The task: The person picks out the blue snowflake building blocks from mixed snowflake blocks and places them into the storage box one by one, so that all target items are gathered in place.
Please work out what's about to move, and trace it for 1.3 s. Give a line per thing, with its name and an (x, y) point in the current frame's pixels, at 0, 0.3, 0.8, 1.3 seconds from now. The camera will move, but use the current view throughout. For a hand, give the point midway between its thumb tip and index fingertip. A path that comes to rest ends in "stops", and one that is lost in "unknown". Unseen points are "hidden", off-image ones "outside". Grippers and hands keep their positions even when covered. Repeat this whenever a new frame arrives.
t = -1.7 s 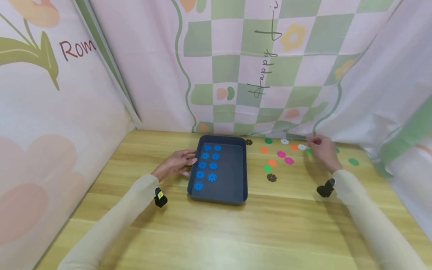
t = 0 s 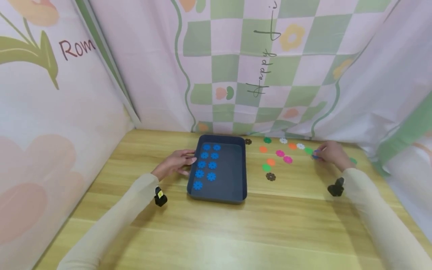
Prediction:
blue snowflake block: (300, 147) (296, 148) (251, 151) (215, 182)

